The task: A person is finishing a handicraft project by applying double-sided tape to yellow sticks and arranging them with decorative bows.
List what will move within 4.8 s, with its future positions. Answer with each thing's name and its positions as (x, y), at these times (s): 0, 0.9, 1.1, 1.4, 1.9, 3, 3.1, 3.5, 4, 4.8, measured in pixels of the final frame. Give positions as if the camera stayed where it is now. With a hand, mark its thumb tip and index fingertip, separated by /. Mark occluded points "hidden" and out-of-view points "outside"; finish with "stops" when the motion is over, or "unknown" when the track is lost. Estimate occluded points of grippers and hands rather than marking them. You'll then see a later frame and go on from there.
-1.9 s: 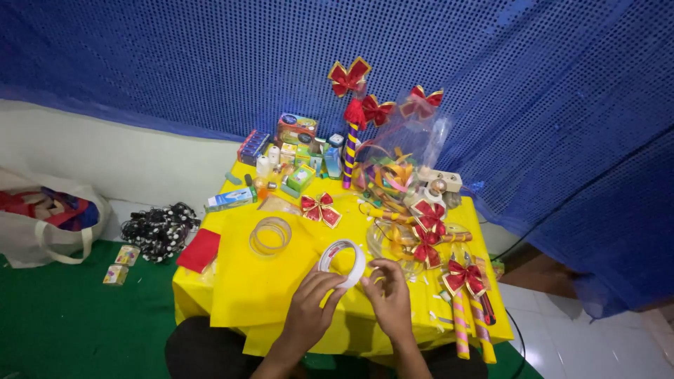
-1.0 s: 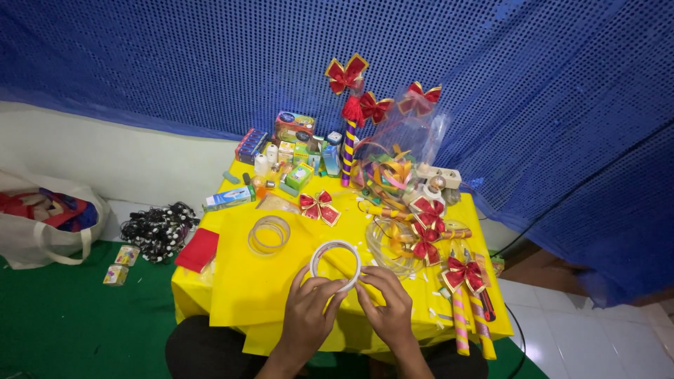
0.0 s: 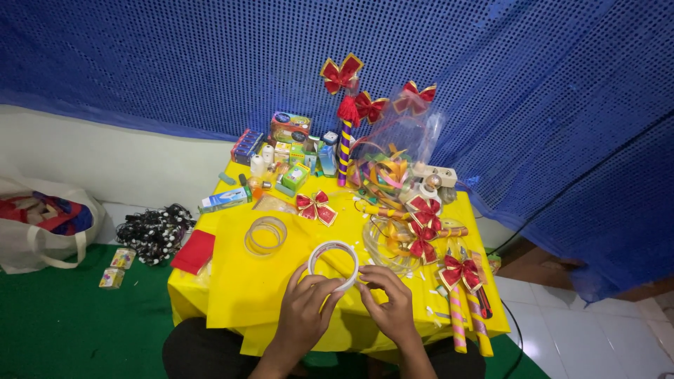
white double-sided tape roll: (334, 266) (347, 284) (344, 289) (328, 285) (314, 283) (324, 280) (329, 276) (332, 265) stops
red and black craft knife: (482, 299) (482, 299) (482, 299) (482, 299) hidden (505, 277) (504, 270) (432, 285) (392, 302) (377, 301)
left hand: (340, 291)/(341, 285) (325, 303)/(329, 295) (331, 303)/(339, 294) (334, 299)/(341, 293) (316, 305)/(319, 294) (326, 297)/(329, 294) (331, 293)/(335, 290) (330, 273)/(334, 284) (330, 276)/(335, 274) (335, 287)/(340, 285)
right hand: (359, 286)/(359, 277) (333, 308)/(346, 306) (331, 312)/(342, 305) (329, 315)/(332, 301) (485, 277)/(487, 274) (500, 285)/(510, 279) (501, 282)/(512, 272) (430, 299)/(433, 280) (399, 315)/(396, 299) (392, 312)/(390, 300)

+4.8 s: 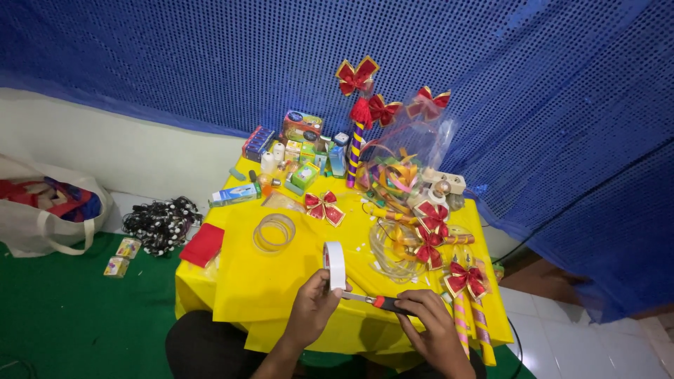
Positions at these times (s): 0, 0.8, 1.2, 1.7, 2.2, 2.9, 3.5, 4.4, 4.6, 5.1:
white double-sided tape roll: (335, 266) (338, 269) (337, 270) (337, 270) (339, 268) (289, 259) (275, 270) stops
red and black craft knife: (383, 303) (381, 301) (379, 299) (374, 298) (376, 299) (476, 290) (498, 297) (490, 306) stops
left hand: (341, 288)/(345, 285) (344, 293)/(346, 290) (342, 292)/(345, 289) (342, 291)/(343, 289) (344, 289)/(346, 286) (299, 281)/(301, 267) (296, 299)/(287, 279) (365, 299)/(360, 292) (364, 302)/(359, 292) (361, 312)/(355, 298)
right hand: (397, 315)/(395, 303) (393, 309)/(392, 302) (390, 306)/(387, 299) (385, 308)/(382, 300) (386, 309)/(384, 301) (467, 301)/(480, 291) (489, 307)/(500, 301) (376, 308)/(369, 305) (376, 305)/(366, 305) (365, 314)/(361, 315)

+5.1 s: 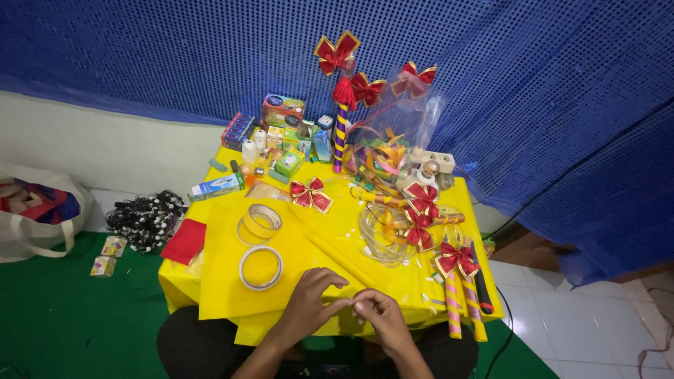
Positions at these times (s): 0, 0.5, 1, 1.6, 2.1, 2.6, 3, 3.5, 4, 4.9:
rolled yellow fabric tube: (344, 262) (344, 262) (347, 265) (345, 265) (333, 271) stops
small white tape piece: (354, 302) (357, 303) (404, 284) (406, 287) (362, 274) (343, 266) stops
left hand: (351, 301)/(345, 287) (358, 304)/(360, 286) (347, 268)/(353, 267) (347, 272)/(350, 274) (322, 279)/(334, 278) (332, 287)/(333, 283) (337, 297)/(332, 284) stops
right hand: (356, 302)/(352, 303) (362, 303)/(362, 306) (407, 287)/(406, 286) (408, 290)/(407, 289) (366, 277)/(364, 273) (346, 269)/(343, 264) (342, 262)/(340, 265) (341, 264)/(338, 266) (340, 265)/(337, 267) (340, 263)/(337, 261)

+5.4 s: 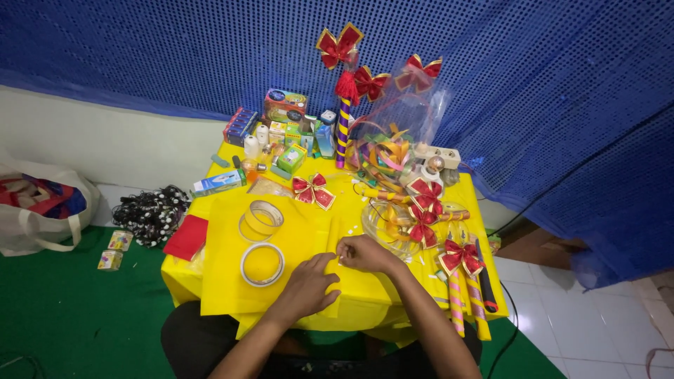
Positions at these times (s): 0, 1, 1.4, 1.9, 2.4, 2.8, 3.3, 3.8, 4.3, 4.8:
left hand: (338, 292)/(336, 281) (337, 292)/(335, 281) (336, 293)/(334, 281) (337, 291)/(335, 280) (336, 292)/(335, 281) (337, 292)/(334, 282) (337, 292)/(334, 282) (337, 293)/(333, 284) (337, 295)/(337, 280) (339, 294)/(340, 267)

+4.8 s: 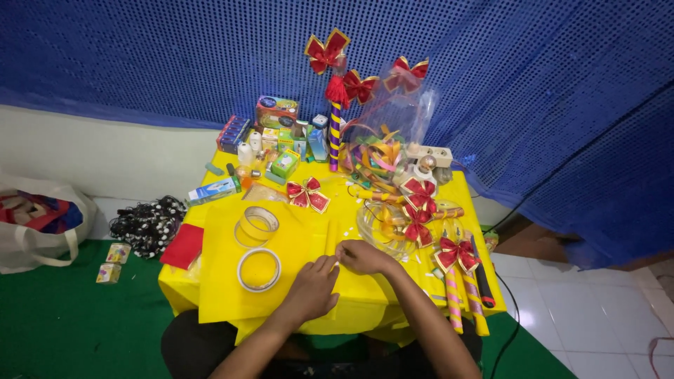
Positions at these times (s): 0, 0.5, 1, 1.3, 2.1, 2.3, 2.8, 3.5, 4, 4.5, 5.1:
rolled yellow fabric tube: (332, 267) (331, 267) (330, 268) (330, 268) (330, 267) (328, 269) (328, 269) (330, 267) (336, 286) (332, 292) (334, 294)
left hand: (337, 295)/(338, 269) (337, 296)/(337, 267) (337, 294)/(338, 266) (338, 294)/(338, 266) (343, 287)/(336, 267) (337, 265)/(338, 253) (333, 256)/(326, 241) (332, 270)/(326, 251) (344, 292)/(337, 278) (348, 300)/(345, 286) (348, 301)/(345, 288)
right hand: (338, 254)/(340, 261) (336, 255)/(338, 261) (349, 272)/(336, 263) (346, 275)/(334, 264) (356, 269)/(352, 249) (358, 267)/(354, 250) (354, 269)/(350, 260) (353, 289)/(353, 282) (350, 288)/(350, 279) (352, 293)/(349, 283) (356, 290)/(351, 286)

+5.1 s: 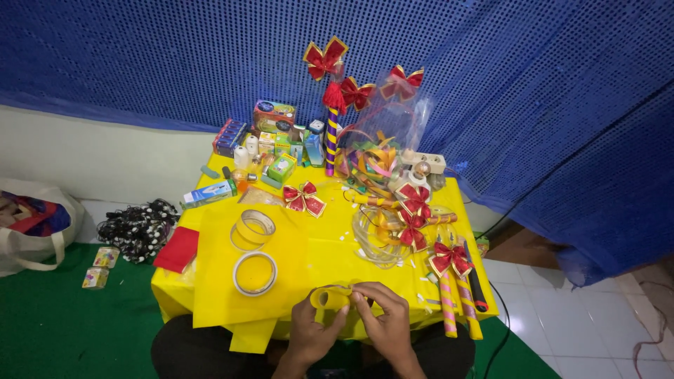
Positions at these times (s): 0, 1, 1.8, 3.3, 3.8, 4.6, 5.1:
right hand: (354, 294)/(349, 289) (357, 294)/(351, 291) (356, 294)/(360, 298) (358, 297)/(361, 278) (360, 293)/(368, 284) (357, 302)/(353, 292) (356, 304)/(353, 298)

